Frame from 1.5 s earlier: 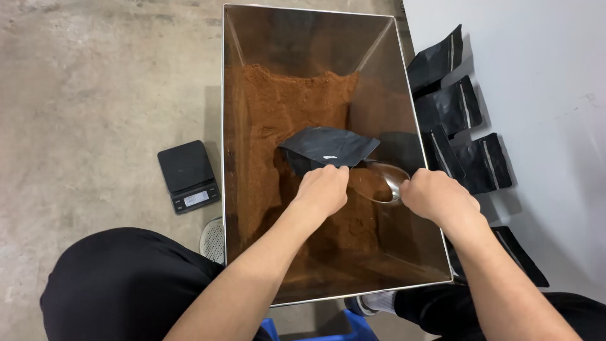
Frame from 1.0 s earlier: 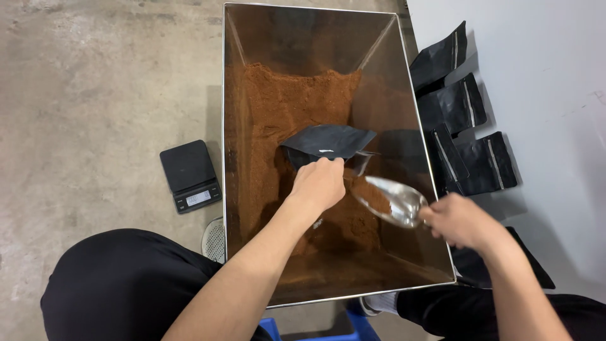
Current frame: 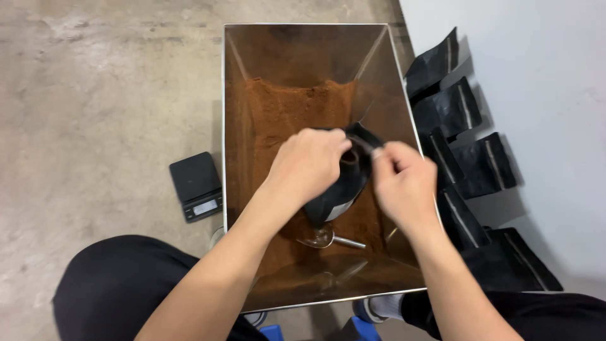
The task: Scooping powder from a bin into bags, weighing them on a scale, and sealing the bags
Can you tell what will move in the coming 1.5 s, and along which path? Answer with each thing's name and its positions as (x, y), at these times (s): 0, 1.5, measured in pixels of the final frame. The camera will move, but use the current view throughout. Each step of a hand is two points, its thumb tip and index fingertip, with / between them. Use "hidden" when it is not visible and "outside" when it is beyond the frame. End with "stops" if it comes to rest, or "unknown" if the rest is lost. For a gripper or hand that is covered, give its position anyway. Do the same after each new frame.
black stand-up pouch: (341, 180) (324, 193)
left hand: (343, 143)/(333, 155) (318, 129)/(295, 161)
right hand: (378, 154)/(374, 164) (350, 195)/(373, 177)

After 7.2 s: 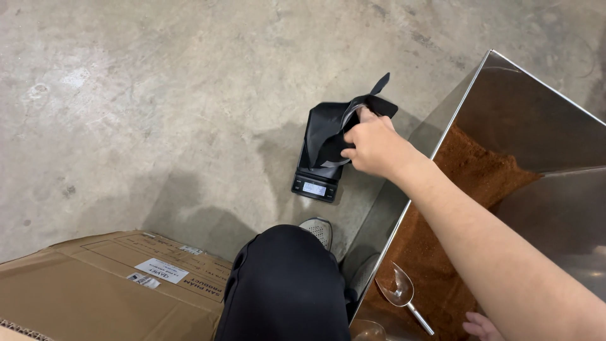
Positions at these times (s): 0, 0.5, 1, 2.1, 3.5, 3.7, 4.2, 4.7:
black stand-up pouch: (339, 131) (340, 140) (343, 141) (333, 141) (399, 188) (398, 197) (401, 205) (392, 212)
metal scoop: (399, 289) (399, 289) (399, 289) (378, 289) (481, 303) (478, 318) (470, 326) (496, 272)
right hand: (341, 155)/(348, 149) (357, 160)/(359, 159) (411, 290)/(407, 292) (398, 312)/(393, 311) outside outside outside (561, 340)/outside

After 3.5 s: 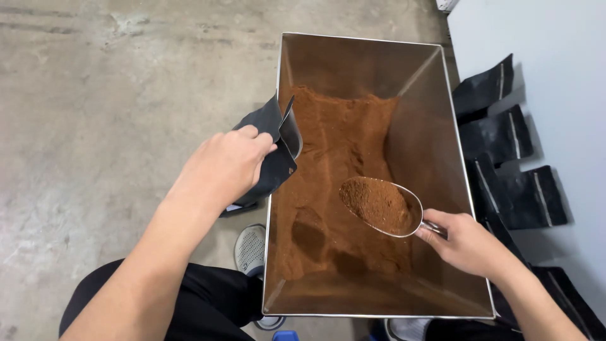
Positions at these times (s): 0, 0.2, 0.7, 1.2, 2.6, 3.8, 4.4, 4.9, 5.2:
black stand-up pouch: (265, 156) (268, 164) (273, 168) (269, 177) (260, 193) (270, 186) (268, 188) (262, 192) (241, 193)
metal scoop: (386, 207) (396, 220) (391, 229) (359, 176) (371, 191) (366, 215) (325, 171) (331, 160) (382, 161)
left hand: (269, 148)/(246, 160) (270, 157)/(248, 170) (274, 163)/(259, 174) (268, 180)/(268, 187) (256, 182)/(242, 193) (256, 187)/(259, 196) (256, 197)/(266, 204) (257, 190)/(253, 201) (234, 174)/(218, 183)
right hand: (419, 232)/(416, 233) (433, 237)/(434, 233) (420, 253)/(411, 251) (403, 194)/(405, 200) (402, 197)/(400, 195) (397, 231)/(384, 223) (366, 160)/(380, 171) (382, 146)/(400, 162) (430, 173)/(421, 159)

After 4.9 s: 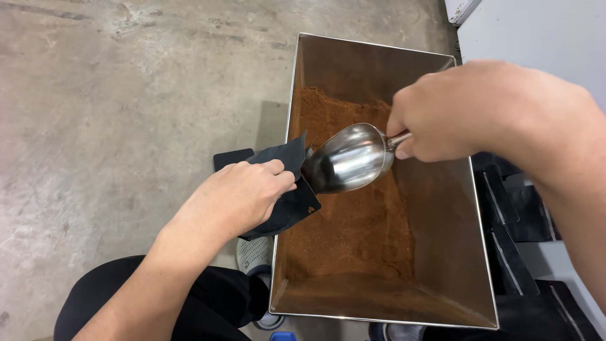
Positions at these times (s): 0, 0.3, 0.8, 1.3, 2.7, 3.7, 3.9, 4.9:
black stand-up pouch: (277, 188) (256, 187) (239, 153) (230, 142) (231, 148) (225, 151) (225, 151) (234, 146)
metal scoop: (352, 158) (398, 164) (417, 257) (405, 244) (397, 249) (383, 253) (379, 251) (343, 226)
left hand: (273, 185)/(269, 196) (252, 167)/(235, 176) (219, 131)/(201, 142) (194, 125)/(190, 139) (206, 153)/(206, 158) (206, 139)/(173, 160) (213, 135)/(188, 155) (229, 146)/(210, 147)
right hand: (410, 147)/(426, 163) (449, 177)/(438, 163) (457, 274)/(448, 266) (441, 259)/(437, 252) (434, 261)/(428, 252) (419, 262)/(413, 255) (412, 261)/(408, 256) (363, 246)/(359, 235)

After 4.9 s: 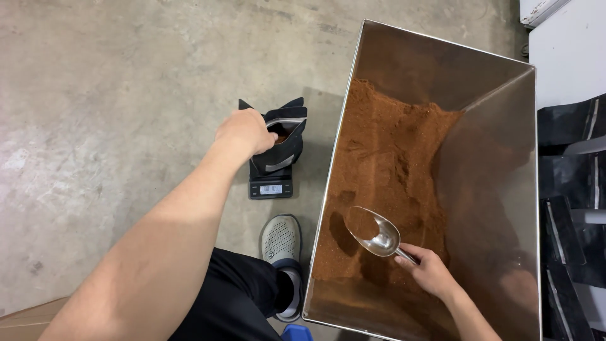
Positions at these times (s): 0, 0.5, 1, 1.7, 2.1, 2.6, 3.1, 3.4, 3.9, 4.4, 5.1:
black stand-up pouch: (279, 137) (278, 142) (286, 141) (286, 144) (275, 142) (271, 147) (271, 152) (270, 152) (271, 151) stops
metal scoop: (376, 233) (377, 230) (385, 236) (400, 237) (402, 215) (324, 153) (317, 148) (317, 151) (324, 148) (350, 145) (326, 142)
left hand: (275, 136)/(254, 135) (273, 114)/(252, 134) (269, 141)/(268, 132) (288, 140)/(274, 125) (274, 110)/(264, 101) (282, 120)/(280, 125) (281, 123)/(280, 126) (282, 124)/(282, 124) (285, 115)/(278, 113) (290, 76)/(266, 95) (282, 98)/(271, 99)
right hand: (395, 259)/(391, 246) (400, 258)/(397, 242) (406, 268)/(404, 252) (419, 269)/(415, 255) (424, 252)/(420, 237) (361, 175)/(362, 189) (358, 160)/(359, 171) (359, 162)/(360, 170) (366, 168)/(362, 172) (382, 183)/(388, 167) (367, 169)/(362, 164)

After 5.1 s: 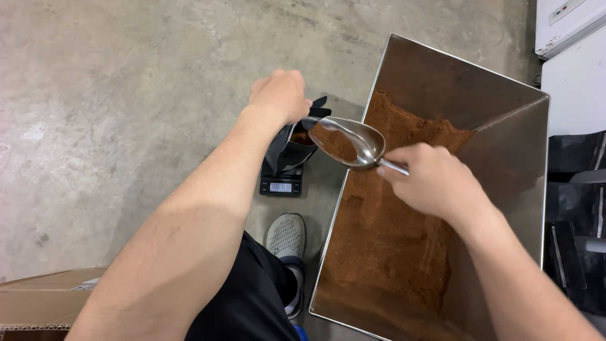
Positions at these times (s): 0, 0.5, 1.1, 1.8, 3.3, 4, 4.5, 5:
metal scoop: (349, 143) (335, 138) (339, 139) (358, 136) (405, 212) (381, 267) (384, 226) (345, 142)
left hand: (307, 98)/(295, 98) (301, 110)/(297, 107) (307, 105)/(296, 102) (292, 82)/(284, 95) (300, 107)/(290, 110) (303, 106)/(294, 115) (298, 111)/(292, 120) (296, 115)/(295, 123)
right hand: (387, 172)/(381, 168) (370, 150)/(369, 156) (377, 157)/(375, 162) (394, 168)/(391, 161) (435, 246)/(428, 250) (414, 289)/(405, 284) (421, 256)/(409, 247) (386, 158)/(386, 163)

